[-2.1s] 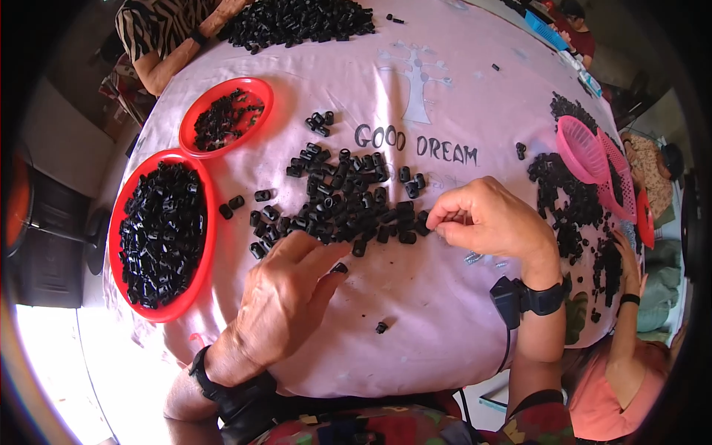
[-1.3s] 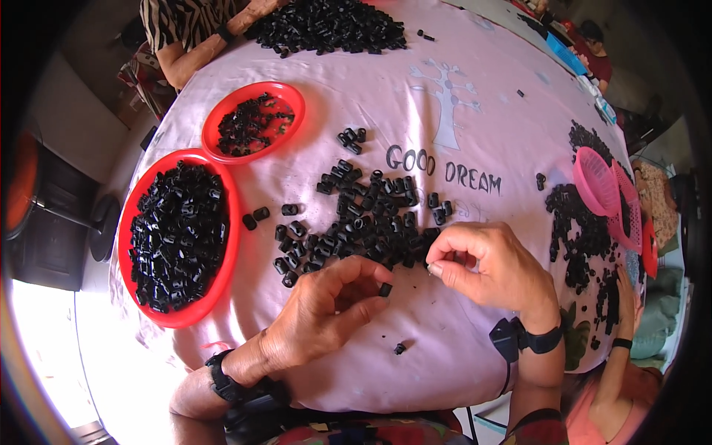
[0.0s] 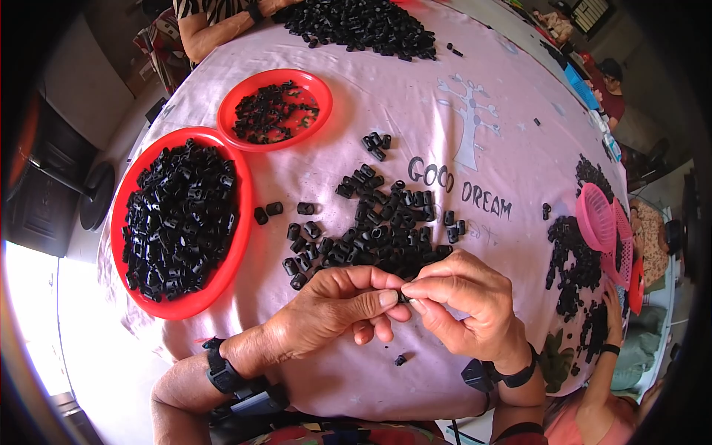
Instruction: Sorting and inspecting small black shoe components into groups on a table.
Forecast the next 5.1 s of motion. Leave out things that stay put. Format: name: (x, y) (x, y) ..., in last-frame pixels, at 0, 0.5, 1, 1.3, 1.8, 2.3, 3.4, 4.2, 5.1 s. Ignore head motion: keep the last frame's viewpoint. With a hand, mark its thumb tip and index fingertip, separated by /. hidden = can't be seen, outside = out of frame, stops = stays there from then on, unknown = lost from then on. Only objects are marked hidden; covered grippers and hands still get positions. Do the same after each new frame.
black plastic barrel piece: (402, 297) (401, 294) (403, 297) (385, 279) (396, 289) (397, 293) (396, 294) (393, 292) (393, 311)
small black plunger insert: (400, 359) (400, 359) (400, 359) (400, 359) (424, 300) (401, 295) (407, 292) (403, 290) (399, 309)
left hand: (389, 293)/(405, 290) (391, 291)/(406, 291) (391, 295)/(408, 292) (372, 275)/(392, 272) (387, 288)/(401, 283) (391, 293)/(401, 288) (394, 300)/(400, 288) (390, 297)/(398, 285) (386, 317)/(390, 300)
right hand: (419, 300)/(412, 286) (417, 300)/(409, 286) (423, 298)/(418, 284) (407, 367)/(412, 353) (421, 312)/(431, 297) (407, 305)/(404, 278) (416, 297)/(415, 280) (414, 297)/(412, 281) (407, 314)/(409, 301)

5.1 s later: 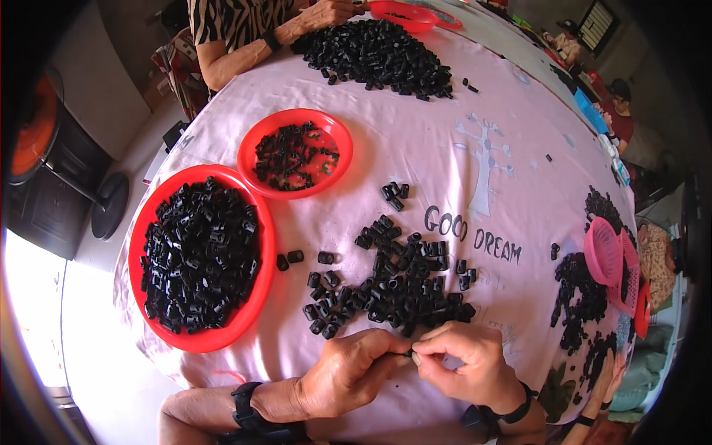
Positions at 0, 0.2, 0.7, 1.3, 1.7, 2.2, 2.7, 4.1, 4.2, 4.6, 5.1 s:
black plastic barrel piece: (405, 354) (406, 354) (406, 345) (406, 344) (408, 344) (411, 343) stops
left hand: (397, 358)/(403, 344) (399, 363)/(405, 348) (404, 356)/(404, 338) (406, 352)/(405, 343) (410, 345)/(409, 341) (406, 349)/(412, 345) (407, 345)/(420, 344) (408, 344)/(424, 343) (408, 345)/(424, 344) (405, 342)/(420, 338) (406, 346)/(420, 344)
right hand: (417, 357)/(420, 347) (416, 359)/(419, 348) (420, 349)/(419, 333) (416, 353)/(415, 336) (407, 358)/(414, 331) (397, 363)/(406, 326) (405, 354)/(411, 320) (403, 351)/(409, 319) (404, 353)/(410, 320) (400, 356)/(408, 321) (396, 361)/(405, 323)

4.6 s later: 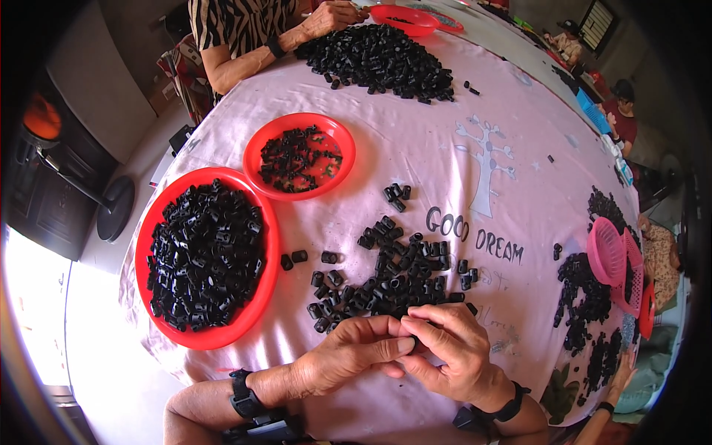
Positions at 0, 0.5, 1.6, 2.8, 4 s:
pile of black plastic pieces: (397, 278) (397, 278) (397, 278) (402, 277) (410, 272)
left hand: (405, 341)/(420, 337) (406, 345)/(420, 343) (404, 341)/(421, 342) (332, 308)/(338, 295) (368, 358)/(392, 308)
right hand: (400, 355)/(408, 320) (397, 360)/(405, 322) (403, 354)/(409, 314) (415, 337)/(415, 318) (454, 298)/(454, 287)

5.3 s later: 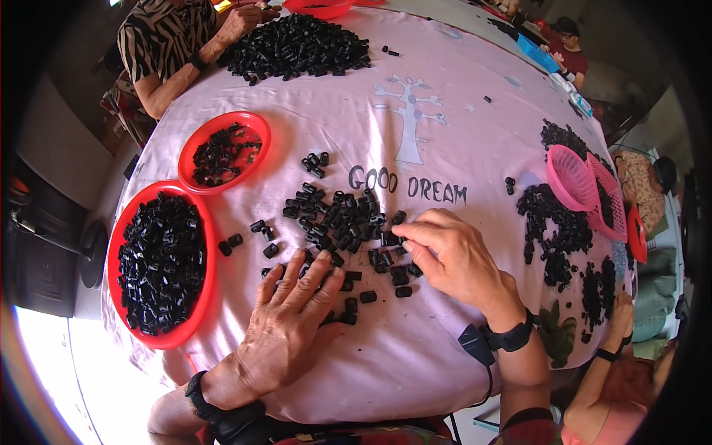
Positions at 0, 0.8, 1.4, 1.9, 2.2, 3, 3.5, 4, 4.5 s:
pile of black plastic pieces: (345, 236) (339, 242) (339, 242) (339, 242) (339, 242) (337, 239) (356, 232) (360, 250) (354, 245)
left hand: (332, 332)/(337, 274) (323, 396)/(332, 349) (303, 382)/(299, 332) (308, 382)/(304, 332) (302, 380)/(296, 328) (313, 293)/(281, 235) (363, 284)/(347, 219) (295, 270)/(267, 222) (347, 305)/(329, 242)
right hand: (416, 242)/(406, 226) (462, 294)/(463, 279) (488, 301)/(492, 288) (493, 299)/(498, 296) (506, 302)/(510, 290) (377, 257)/(377, 213) (389, 243)/(384, 216) (391, 240)/(389, 216) (377, 262)/(374, 231)

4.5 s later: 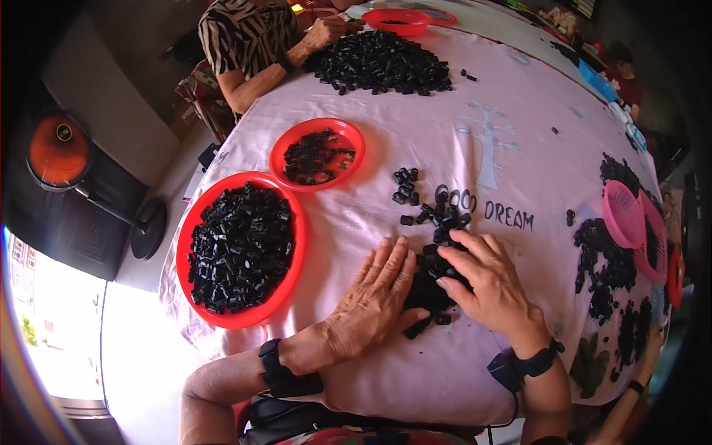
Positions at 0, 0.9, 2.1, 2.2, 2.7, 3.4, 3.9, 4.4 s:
pile of black plastic pieces: (434, 256) (439, 261) (439, 259) (439, 259) (439, 253) (447, 248) stops
left hand: (416, 311)/(410, 251) (367, 343)/(353, 282) (371, 345)/(372, 289) (373, 345)/(376, 289) (398, 331)/(407, 275) (356, 338)/(353, 284) (371, 333)/(385, 299) (380, 256)/(384, 221)
right hand: (451, 274)/(452, 246) (467, 270)/(464, 247) (446, 314)/(436, 297) (462, 300)/(450, 284) (455, 299)/(452, 273) (487, 288)/(482, 276) (471, 295)/(470, 288) (474, 291)/(479, 284)

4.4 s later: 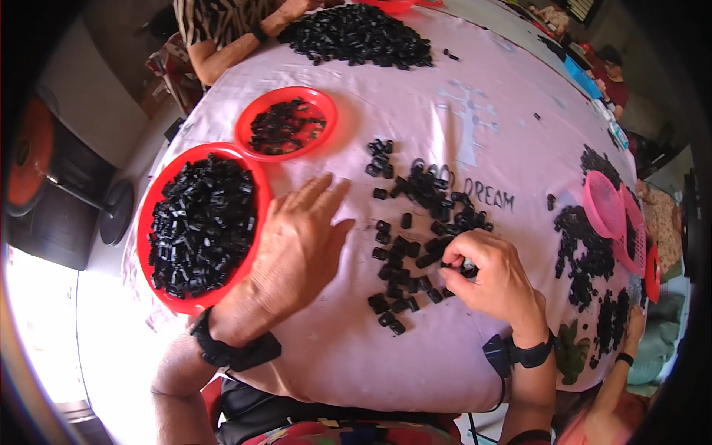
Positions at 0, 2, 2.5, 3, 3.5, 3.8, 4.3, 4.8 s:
black plastic barrel piece: hidden hidden (382, 269) (394, 275) (383, 260) (385, 266) (394, 279) (394, 273)
tiny metal spring: hidden (427, 249) (413, 267) (399, 270) hidden hidden hidden hidden
small black plunger insert: hidden hidden hidden hidden (427, 269) (426, 269) (405, 274) (403, 269)
left hand: (342, 230)/(345, 192) (379, 298)/(394, 277) (379, 280)/(393, 257) (386, 285)/(393, 265) (378, 266)/(383, 255) (379, 274)/(387, 259) (387, 288)/(398, 277) (388, 279)/(396, 265)
right hand: (444, 268)/(450, 261) (434, 253)/(437, 245) (424, 267)/(425, 259) (409, 273)/(402, 258) (440, 269)/(439, 259) (435, 273)/(436, 263) (413, 280)/(409, 262) (419, 271)/(405, 257)

